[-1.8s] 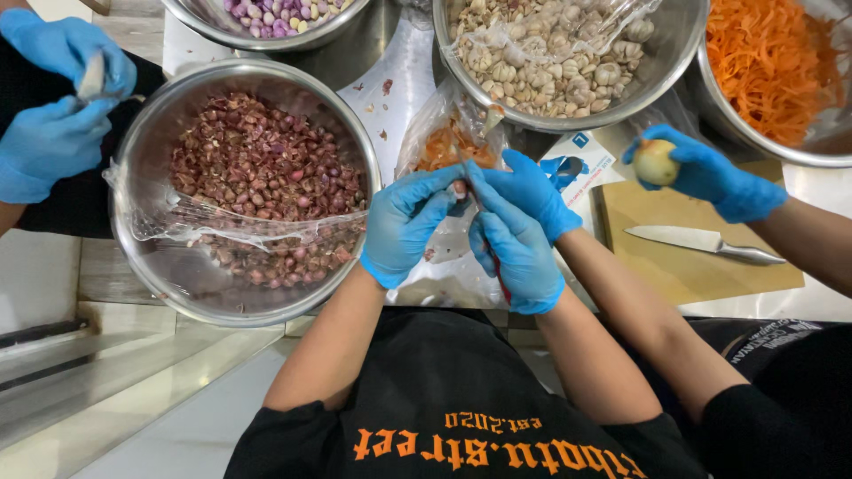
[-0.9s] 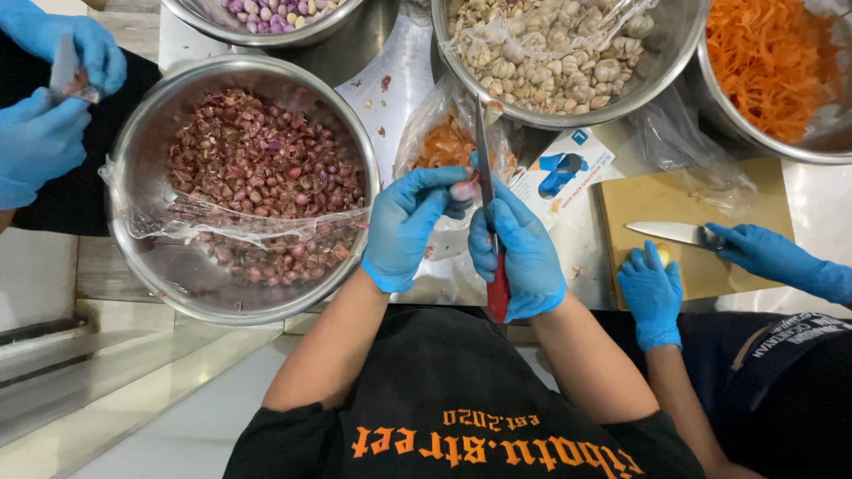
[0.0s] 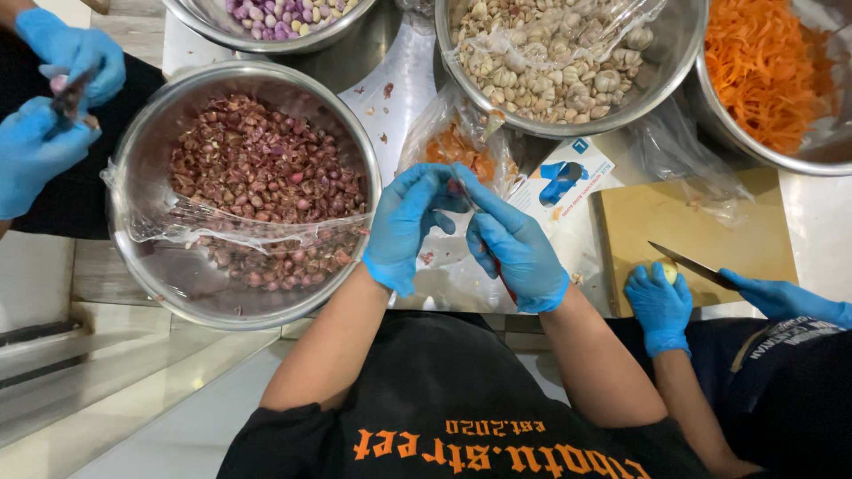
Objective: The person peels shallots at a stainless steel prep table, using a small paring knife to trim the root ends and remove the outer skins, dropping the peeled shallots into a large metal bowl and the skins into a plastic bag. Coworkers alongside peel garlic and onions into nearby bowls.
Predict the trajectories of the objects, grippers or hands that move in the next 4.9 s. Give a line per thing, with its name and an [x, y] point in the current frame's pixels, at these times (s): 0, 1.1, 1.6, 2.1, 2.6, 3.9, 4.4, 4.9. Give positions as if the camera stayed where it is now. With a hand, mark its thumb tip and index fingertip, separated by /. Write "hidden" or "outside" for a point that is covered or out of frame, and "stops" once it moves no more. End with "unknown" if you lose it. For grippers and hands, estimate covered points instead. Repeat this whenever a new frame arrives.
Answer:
red-handled knife: [483, 233] [464, 207] [482, 211] [480, 223] [472, 225] [492, 198] [454, 194] [471, 209]
small purple shallot: [454, 188] [456, 194] [462, 189] [455, 187] [461, 184] [428, 185] hidden hidden
left hand: [434, 181]/[450, 175] [449, 204]/[454, 186] [448, 196]/[459, 178] [439, 187]/[451, 177] [450, 193]/[447, 180] [420, 187]/[431, 173] outside [347, 206]/[342, 195]
right hand: [482, 220]/[465, 175] [472, 225]/[463, 165] [484, 227]/[478, 161] [485, 213]/[470, 176] [472, 224]/[466, 171] [495, 202]/[491, 163] [458, 194]/[452, 186] [469, 207]/[460, 216]

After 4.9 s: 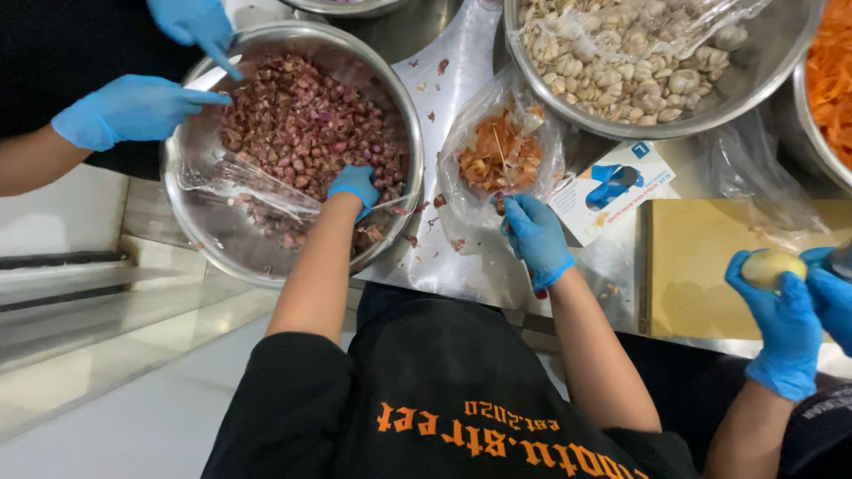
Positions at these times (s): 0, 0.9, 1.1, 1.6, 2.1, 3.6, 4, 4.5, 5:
red-handled knife: [510, 202] [508, 204] [504, 210] [498, 216] [497, 205] [513, 221] [503, 211] [501, 212] [508, 220]
small purple shallot: hidden [475, 186] [476, 188] hidden hidden [500, 199] [491, 204] [492, 206] [498, 198]
left hand: [384, 182]/[381, 170] [464, 188]/[477, 165] [472, 199]/[483, 173] [480, 205]/[489, 198] [483, 208]/[489, 193] [493, 212]/[496, 189] stops
right hand: [508, 200]/[497, 208] [512, 222]/[517, 166] [508, 227]/[513, 165] [507, 233]/[508, 191] [507, 222]/[506, 191] [512, 240]/[511, 171] [508, 234]/[503, 179] [510, 234]/[508, 177] [510, 238]/[512, 175]

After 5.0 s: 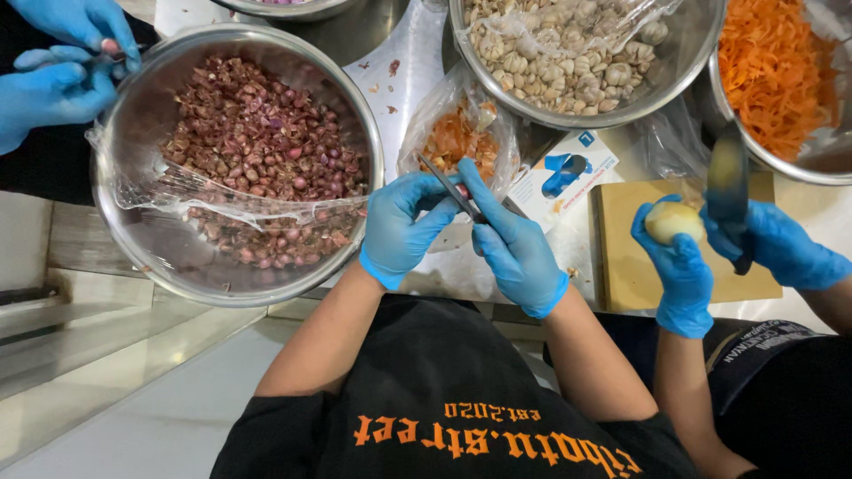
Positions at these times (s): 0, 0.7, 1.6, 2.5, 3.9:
red-handled knife: [473, 213] [487, 214] [462, 199] [473, 195] [478, 197]
left hand: [454, 204]/[454, 187] [443, 191]/[453, 174] [449, 195]/[446, 176] [448, 186]/[455, 167] [460, 189]/[466, 157]
right hand: [477, 230]/[472, 169] [499, 198]/[466, 190] [465, 217]/[470, 158] [473, 214]/[471, 159] [483, 216]/[479, 162]

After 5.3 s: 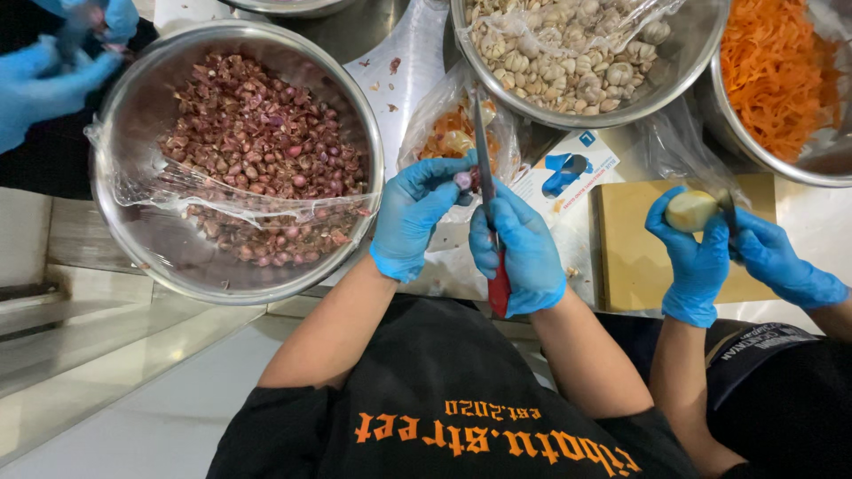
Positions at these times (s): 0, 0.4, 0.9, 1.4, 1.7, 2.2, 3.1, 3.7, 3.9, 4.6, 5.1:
red-handled knife: [490, 213] [484, 206] [498, 205] [475, 201] [482, 200] [473, 205] [494, 193] [499, 265] [492, 240] [494, 212] [496, 212]
small purple shallot: hidden hidden hidden hidden hidden hidden hidden hidden hidden [340, 164] [386, 161]
left hand: [458, 186]/[465, 164] [456, 185]/[460, 163] [453, 180]/[461, 164] [456, 194]/[462, 176] [460, 192]/[465, 166] [453, 185]/[453, 166] [369, 81]/[383, 86] [346, 182]/[331, 171] [335, 187]/[314, 169] [343, 160]/[342, 142] [374, 155]/[390, 163]
right hand: [500, 204]/[477, 178] [494, 205]/[472, 176] [507, 193]/[482, 175] [484, 222]/[476, 170] [484, 214]/[478, 171] [474, 221]/[474, 166] [475, 178]/[484, 150] [496, 246]/[483, 249] [492, 218]/[488, 201] [477, 208]/[503, 163] [481, 206]/[505, 160]

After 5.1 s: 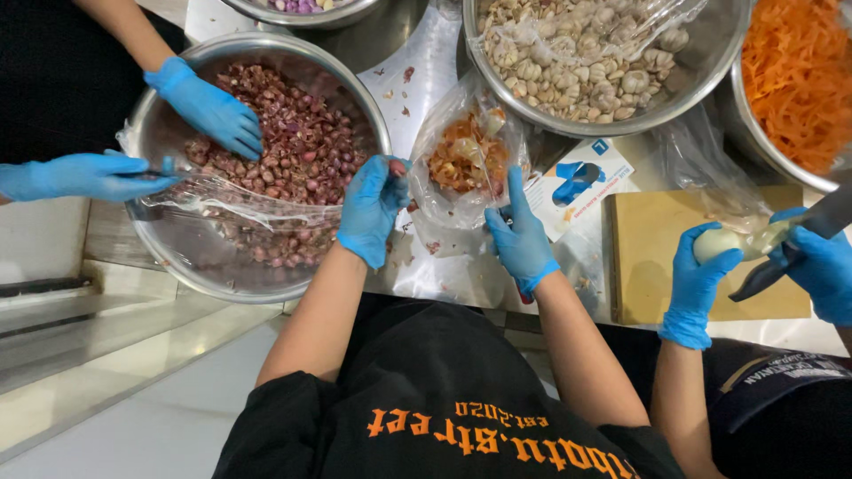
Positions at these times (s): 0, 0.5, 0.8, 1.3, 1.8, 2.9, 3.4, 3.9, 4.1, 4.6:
red-handled knife: [506, 220] [478, 202] [478, 202] [497, 220] [490, 205] [474, 213] [487, 221] [481, 216] [480, 218] [494, 216]
small purple shallot: [397, 168] [457, 185] [469, 199] [479, 199] [469, 183] hidden [474, 191] [472, 198] [469, 199] [474, 188]
left hand: [386, 162]/[401, 170] [449, 172]/[461, 171] [463, 186]/[473, 194] [476, 200]/[484, 200] [454, 176]/[478, 169] [462, 207]/[484, 186] [462, 196]/[468, 189] [463, 205]/[466, 190] [461, 205]/[468, 192] [460, 191]/[472, 176]
right hand: [491, 214]/[516, 168] [476, 211]/[493, 166] [481, 218]/[482, 171] [503, 214]/[493, 199] [493, 219]/[497, 159] [484, 233]/[484, 182] [489, 237]/[488, 182] [482, 236]/[480, 184] [481, 236]/[478, 187] [500, 220]/[490, 182]

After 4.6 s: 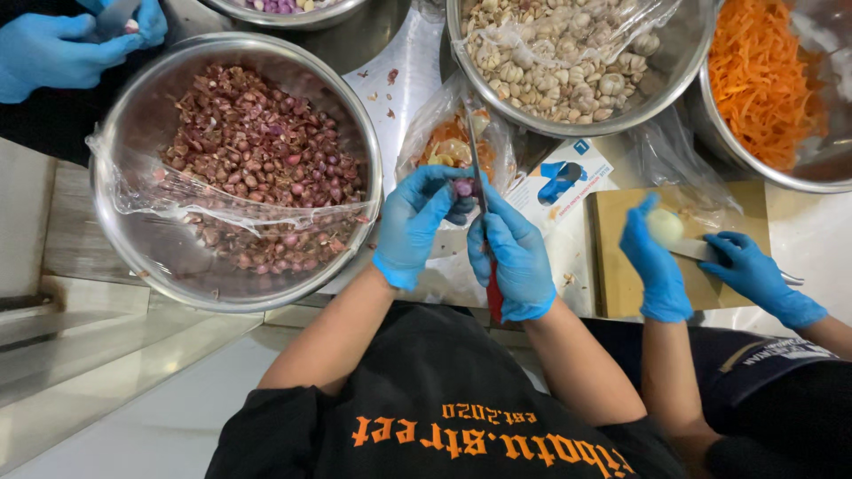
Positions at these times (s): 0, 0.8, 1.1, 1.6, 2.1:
red-handled knife: [485, 216] [496, 215] [501, 206] [489, 207] [497, 217]
small purple shallot: [463, 188] [491, 180] [481, 168] [469, 167] [464, 175]
left hand: [450, 191]/[461, 176] [453, 185]/[468, 169] [450, 183]/[444, 151] [469, 181]/[469, 156] [462, 185]/[464, 163]
right hand: [491, 219]/[479, 182] [515, 200]/[486, 208] [507, 195]/[496, 161] [497, 196]/[480, 166] [514, 195]/[501, 230]

